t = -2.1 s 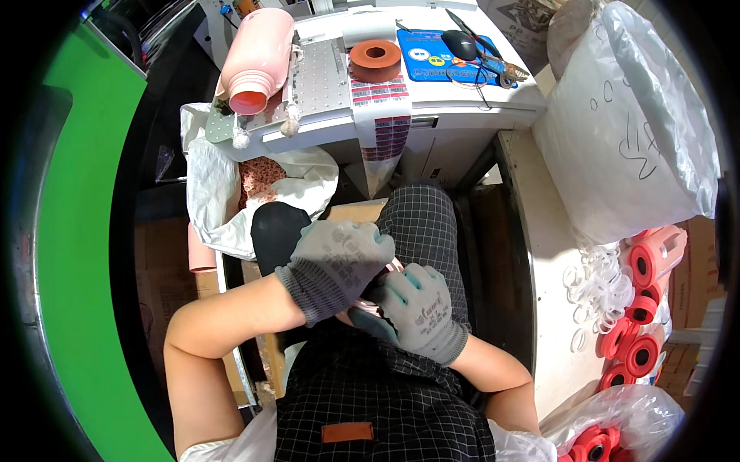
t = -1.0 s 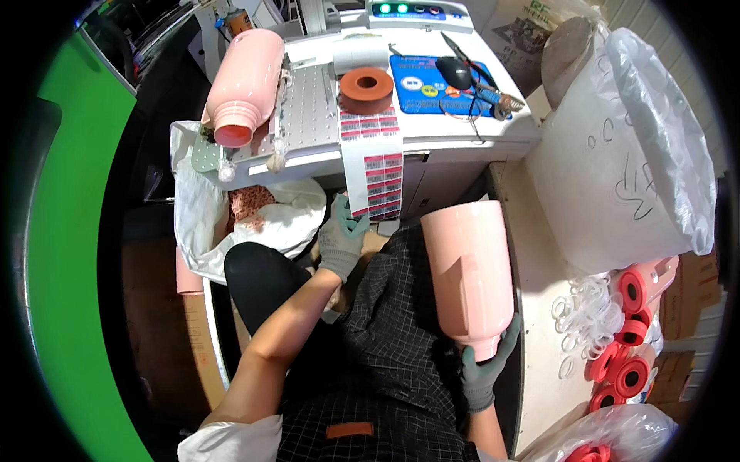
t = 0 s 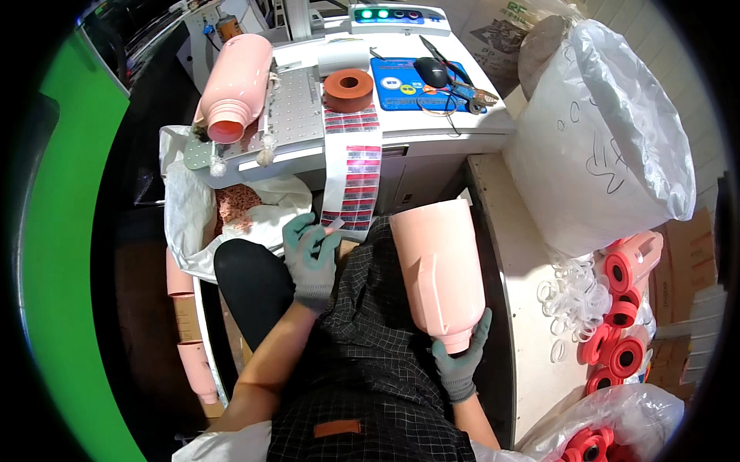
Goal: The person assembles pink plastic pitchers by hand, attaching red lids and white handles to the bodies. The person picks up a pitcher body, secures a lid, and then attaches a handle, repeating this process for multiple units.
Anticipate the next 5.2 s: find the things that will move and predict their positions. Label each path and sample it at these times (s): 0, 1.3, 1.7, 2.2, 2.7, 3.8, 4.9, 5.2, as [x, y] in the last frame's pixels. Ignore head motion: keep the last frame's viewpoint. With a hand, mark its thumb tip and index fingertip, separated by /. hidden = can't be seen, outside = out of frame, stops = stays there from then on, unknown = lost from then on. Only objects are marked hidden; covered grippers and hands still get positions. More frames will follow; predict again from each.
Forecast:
pink plastic pitcher body: [438, 271] [476, 208] [316, 82] [234, 75] [241, 83] stops
pink plastic pitcher body: [236, 85] [236, 85] [211, 258] [269, 326] [321, 337] [375, 269] [395, 310] [408, 316]
red round lid: hidden hidden hidden hidden hidden [564, 316] [478, 312] [483, 320]
strip of barcode labels: [353, 176] [359, 148] stops
red and white barcode sticker: [334, 225] [481, 159] hidden hidden hidden hidden hidden hidden
left hand: [340, 232]/[335, 225] [255, 166]/[249, 146] [285, 306]/[282, 295] [308, 316]/[290, 306] [284, 322]/[292, 272] [293, 251]/[296, 233] [315, 282]/[304, 267] [317, 287]/[306, 268]
right hand: [435, 341]/[487, 308] [508, 290]/[526, 249] [340, 157]/[379, 89] [231, 140]/[215, 103] [331, 238]/[342, 196] [568, 328]/[575, 316] [478, 349]/[484, 299] [495, 351]/[482, 307]

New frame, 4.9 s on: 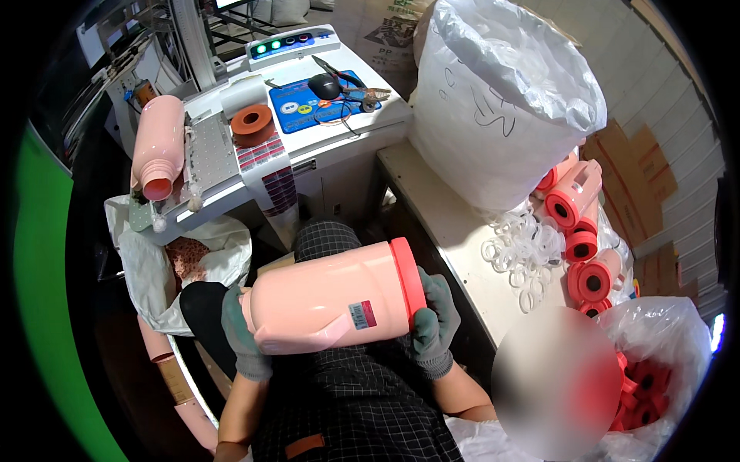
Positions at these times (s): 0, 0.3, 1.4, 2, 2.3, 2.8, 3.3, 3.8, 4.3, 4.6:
pink plastic pitcher body: [324, 300] [334, 302] [635, 255] hidden hidden hidden hidden hidden hidden hidden
pink plastic pitcher body: [155, 338] [155, 338] [155, 338] [155, 338] [155, 338] [149, 341] [201, 328] [277, 336] [284, 335] [269, 336]
red round lid: [408, 284] [420, 288] [599, 299] hidden hidden hidden hidden hidden hidden hidden
left hand: [263, 303]/[252, 294] [265, 306]/[253, 293] [314, 328]/[311, 278] [223, 331]/[201, 327] [183, 355]/[185, 362] [148, 334]/[152, 338] [171, 369]/[163, 357] [342, 351]/[306, 299] [364, 344]/[364, 294] [349, 348]/[336, 300]
right hand: [417, 316]/[413, 272] [435, 313]/[415, 279] [616, 296]/[616, 281] [385, 267]/[387, 258] outside [259, 355]/[257, 358] [266, 344]/[263, 252] [330, 319]/[335, 285] [364, 343]/[362, 333] [335, 348]/[338, 338]

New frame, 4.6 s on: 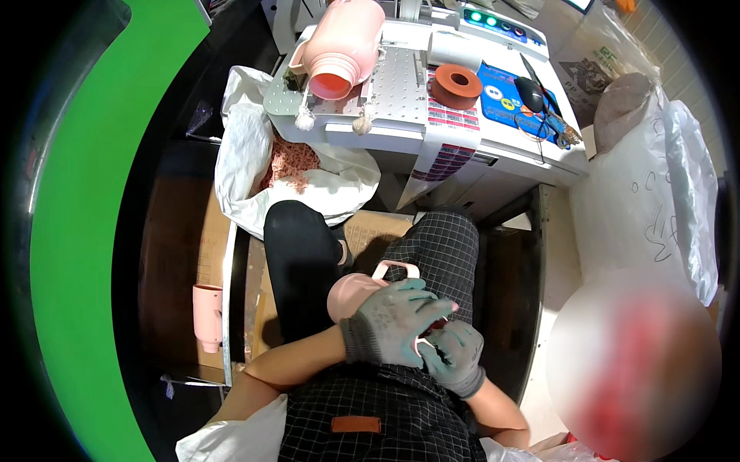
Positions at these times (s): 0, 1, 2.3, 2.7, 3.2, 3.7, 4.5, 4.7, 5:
pink plastic pitcher body: [361, 298] [423, 304] [433, 320] [405, 341] [416, 281] [405, 306] [433, 323] [480, 295] [515, 273]
strip of barcode labels: [445, 150] [445, 150] [445, 150] [445, 150] [445, 150] [445, 150] [445, 150] [445, 150] [429, 147]
left hand: [431, 353]/[455, 306] [394, 299]/[402, 246] [396, 294]/[381, 210] [370, 302]/[373, 283] [391, 309]/[402, 294] [392, 290]/[405, 278] [432, 359]/[442, 322] [441, 261]/[436, 233] [411, 185]/[398, 173]
right hand: [418, 345]/[428, 339] [523, 334]/[527, 333] [540, 317]/[533, 309] [364, 312]/[377, 286] [375, 328]/[386, 296] [382, 324]/[402, 314] [485, 349]/[481, 334] [525, 348]/[514, 326] [509, 345]/[548, 324]

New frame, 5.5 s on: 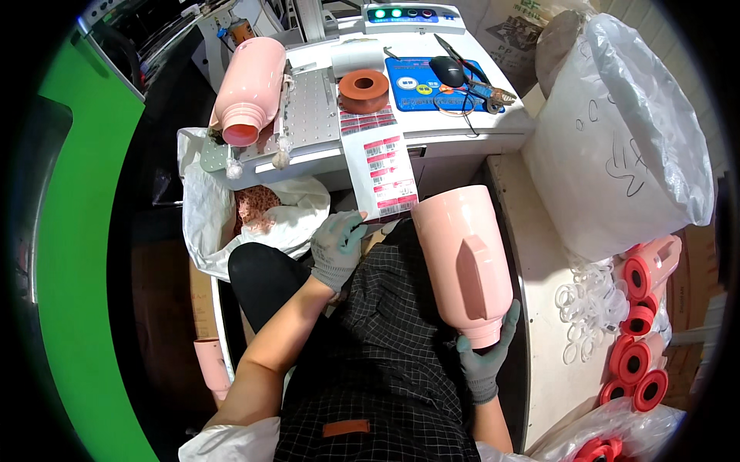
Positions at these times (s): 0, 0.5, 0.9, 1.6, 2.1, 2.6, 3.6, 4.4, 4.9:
pink plastic pitcher body: [250, 88] [250, 88] [250, 88] [250, 88] [250, 88] [250, 88] [250, 88] [250, 88] [402, 114]
pink plastic pitcher body: [464, 263] [456, 278] [448, 283] [414, 287] [376, 310] [377, 326] [401, 332] [433, 291] [249, 146]
red and white barcode sticker: hidden [367, 242] [416, 258] hidden hidden hidden hidden [386, 280] hidden
left hand: [363, 227]/[359, 214] [362, 250]/[359, 243] [403, 258]/[408, 256] [355, 266]/[363, 254] [344, 257]/[348, 238] [375, 278]/[380, 262] [392, 294]/[394, 268] [330, 226]/[330, 206] [269, 222]/[266, 213]
right hand: [458, 339]/[516, 303] [446, 349]/[503, 316] [438, 349]/[492, 321] [432, 353]/[428, 349] [399, 394]/[403, 346] [361, 362]/[372, 295] [384, 372]/[408, 302] [474, 354]/[489, 298] [425, 188]/[456, 133]

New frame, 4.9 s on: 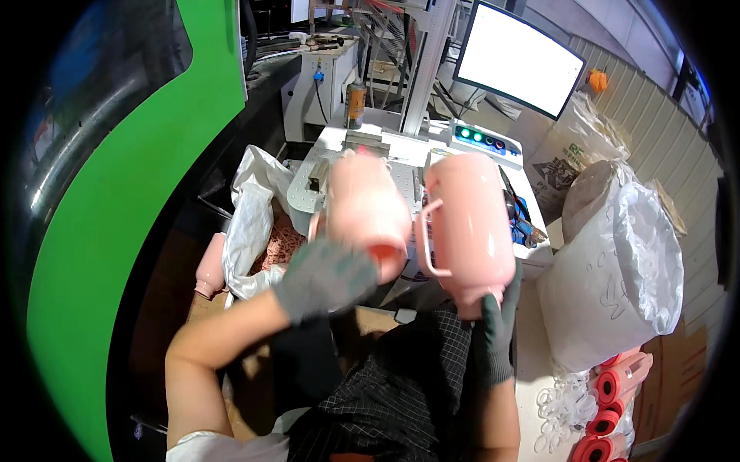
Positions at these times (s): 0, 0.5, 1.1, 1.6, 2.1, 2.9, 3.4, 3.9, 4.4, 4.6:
pink plastic pitcher body: [469, 231] [357, 152] [358, 147] [355, 155] stops
pink plastic pitcher body: [365, 214] [341, 378] [327, 377] [355, 380] [362, 376] [365, 366] [353, 306] [411, 363] [420, 366] [432, 372]
red round lid: [583, 444] [583, 444] [583, 444] [583, 444] [583, 444] [585, 444] [562, 405] [502, 368] [513, 378] [512, 379]
red and white barcode sticker: hidden hidden hidden hidden hidden hidden [388, 333] [423, 359] [443, 376] [468, 397]
left hand: [357, 281]/[360, 273] [359, 398]/[363, 395] [364, 405]/[360, 400] [344, 399]/[339, 390] [374, 391]/[397, 359] [406, 395]/[429, 371] [349, 312]/[350, 287] [339, 335]/[344, 339] [344, 330]/[346, 331] [363, 338]/[362, 329]
right hand: [485, 292]/[507, 258] [341, 173]/[392, 165] [337, 172]/[391, 165] [348, 246]/[394, 217] [560, 436]/[567, 439] [571, 443]/[586, 443] [565, 415]/[569, 402] [470, 402]/[494, 366] [488, 406]/[508, 374] [509, 394]/[503, 371]

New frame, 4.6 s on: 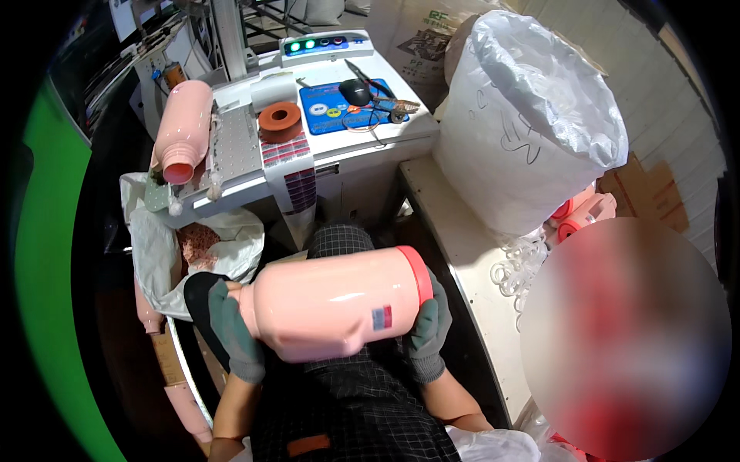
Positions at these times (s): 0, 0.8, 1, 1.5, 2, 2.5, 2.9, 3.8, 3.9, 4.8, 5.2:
pink plastic pitcher body: [328, 305] [627, 265] [622, 262] stops
pink plastic pitcher body: [188, 411] [188, 411] [188, 411] [188, 411] [190, 406] [152, 338] [220, 304] [317, 312] [318, 312] [324, 310] [318, 307]
red round lid: [416, 283] [615, 286] hidden hidden hidden hidden hidden [611, 289] stops
left hand: [240, 301]/[243, 291] [304, 327]/[298, 290] [304, 331]/[287, 301] [210, 366]/[197, 368] [220, 417]/[211, 423] [187, 386]/[177, 386] [249, 359]/[233, 355] [269, 269]/[278, 272] [269, 268]/[279, 271] [279, 274]/[278, 275] [270, 272]/[272, 272]
right hand: [432, 298]/[418, 270] [620, 250]/[622, 251] [587, 238]/[594, 228] [149, 413]/[132, 397] [167, 378]/[163, 355] [218, 335]/[204, 302] [273, 307]/[269, 282] [485, 262]/[498, 250] [490, 263]/[503, 252] [560, 260]/[562, 255] [554, 256]/[557, 256]

